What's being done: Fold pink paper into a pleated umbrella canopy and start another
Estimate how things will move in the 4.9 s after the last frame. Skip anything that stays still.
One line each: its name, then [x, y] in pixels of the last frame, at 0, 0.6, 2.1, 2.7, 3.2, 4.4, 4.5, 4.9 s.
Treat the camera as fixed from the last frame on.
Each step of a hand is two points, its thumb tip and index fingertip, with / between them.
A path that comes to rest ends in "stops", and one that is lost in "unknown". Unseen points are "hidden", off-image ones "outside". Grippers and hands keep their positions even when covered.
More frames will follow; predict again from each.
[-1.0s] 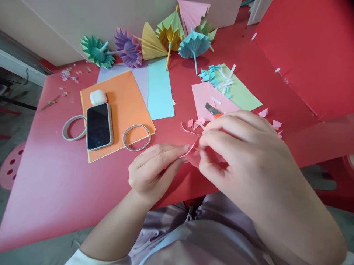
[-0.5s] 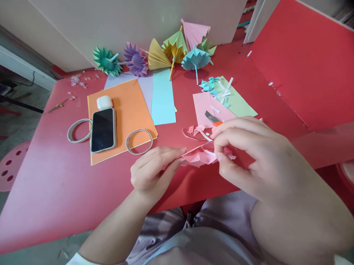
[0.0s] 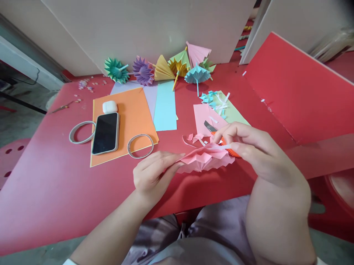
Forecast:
pink pleated paper umbrella canopy: [205, 158] [195, 156] [191, 164] [191, 164] [191, 166] [190, 163] [190, 161] [192, 160]
left hand: [176, 161]/[183, 159] [178, 158]/[182, 158] [181, 157]/[187, 151] [180, 157]/[186, 153] [183, 160]/[189, 155] [180, 156]/[186, 151] [177, 155]/[183, 151] [177, 157]/[183, 153]
right hand: [229, 144]/[233, 151] [206, 159]/[198, 150] [202, 147]/[200, 154] [202, 147]/[201, 153] [202, 147]/[200, 152] [194, 154]/[196, 154] [197, 152]/[198, 152] [208, 150]/[200, 154]

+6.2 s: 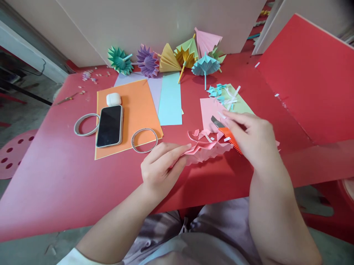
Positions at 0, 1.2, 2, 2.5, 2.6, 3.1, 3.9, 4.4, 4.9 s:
pink pleated paper umbrella canopy: [204, 152] [197, 157] [196, 160] [197, 158] [197, 158] [194, 160] [194, 159] [192, 160] [192, 163]
left hand: [181, 154]/[190, 150] [187, 155]/[193, 152] [185, 155]/[192, 150] [185, 157]/[193, 152] [186, 157]/[193, 153] [188, 154]/[190, 155] [185, 153]/[184, 152] [185, 153]/[187, 152] [184, 153]/[185, 155]
right hand: [228, 120]/[223, 115] [207, 142]/[209, 149] [208, 143]/[208, 150] [208, 142]/[209, 150] [208, 142]/[209, 150] [199, 151]/[202, 154] [205, 149]/[203, 151] [203, 151]/[195, 153] [197, 154]/[191, 156]

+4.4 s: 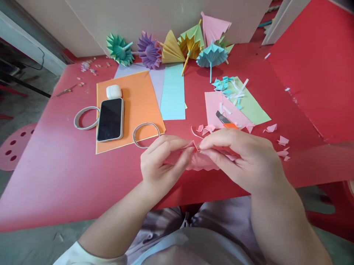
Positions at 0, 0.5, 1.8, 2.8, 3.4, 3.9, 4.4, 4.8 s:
pink pleated paper umbrella canopy: [198, 157] [198, 160] [200, 164] [191, 140] [201, 131] [201, 138] [200, 133] [196, 132]
left hand: [189, 149]/[192, 148] [189, 149]/[190, 151] [187, 148]/[192, 144] [190, 150]/[189, 132] [187, 150]/[190, 143] [187, 147]/[191, 146] [180, 143]/[181, 133] [186, 150]/[189, 138]
right hand: [210, 148]/[201, 150] [203, 151]/[197, 152] [195, 152]/[190, 147] [203, 139]/[195, 144] [205, 141]/[199, 146] [199, 143]/[198, 148] [198, 142]/[197, 147] [198, 142]/[196, 145]

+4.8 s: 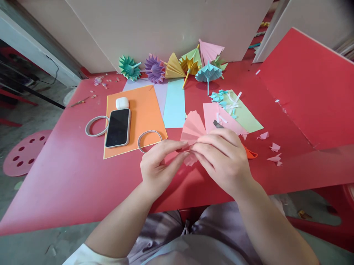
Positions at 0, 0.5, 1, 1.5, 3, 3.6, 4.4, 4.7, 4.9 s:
pink pleated paper umbrella canopy: [194, 138] [195, 139] [197, 137] [196, 139] [198, 140] [200, 150] [201, 153] [199, 154] [198, 155]
left hand: [185, 154]/[188, 144] [183, 151]/[188, 148] [185, 150]/[190, 146] [185, 149]/[188, 147] [184, 150]/[180, 131] [184, 153]/[192, 139] [191, 152]/[183, 153] [196, 159]/[187, 138] [194, 158]/[189, 137]
right hand: [196, 147]/[194, 149] [196, 144]/[195, 148] [196, 145]/[196, 150] [199, 145]/[198, 150] [195, 145]/[198, 142] [210, 142]/[206, 127] [211, 144]/[205, 136] [207, 144]/[202, 136] [208, 142]/[202, 135]

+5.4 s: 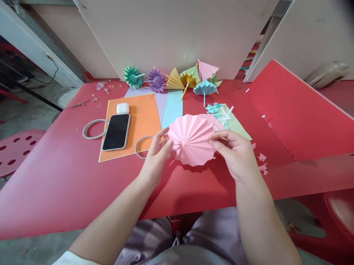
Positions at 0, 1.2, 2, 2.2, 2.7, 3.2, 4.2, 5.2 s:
pink pleated paper umbrella canopy: [191, 140] [186, 136] [191, 134] [194, 133] [196, 133] [197, 131] [180, 143] [177, 154]
left hand: [172, 140]/[169, 129] [166, 137]/[162, 130] [174, 141]/[171, 132] [177, 144]/[172, 135] [182, 148]/[176, 135] [172, 146]/[167, 135] [159, 142]/[167, 136] [155, 138]/[170, 142]
right hand: [210, 141]/[209, 139] [201, 145]/[209, 128] [210, 134]/[211, 132] [210, 134]/[212, 130] [211, 133]/[214, 130] [218, 134]/[221, 128] [205, 158]/[190, 147] [173, 174]/[192, 131]

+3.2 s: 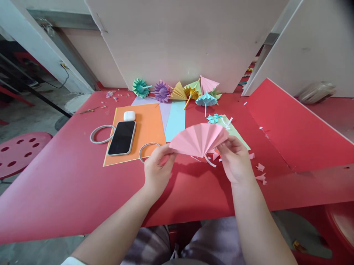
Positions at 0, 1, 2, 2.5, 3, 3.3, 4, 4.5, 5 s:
pink pleated paper umbrella canopy: [200, 140] [184, 150] [182, 160] [180, 157] [175, 152] [175, 153] [174, 155] [177, 154] [179, 152]
left hand: [176, 153]/[172, 142] [164, 149]/[172, 144] [162, 145]/[175, 149] [163, 143]/[170, 147] [161, 143]/[167, 144] [164, 145]/[168, 147] [168, 149]/[169, 151] [169, 148]/[170, 150] [171, 149]/[165, 137]
right hand: [218, 144]/[221, 138] [207, 165]/[194, 154] [176, 180]/[196, 140] [179, 181]/[202, 136] [188, 164]/[193, 149] [189, 162]/[191, 152] [190, 163]/[186, 155] [194, 161]/[190, 157] [199, 157]/[197, 153]

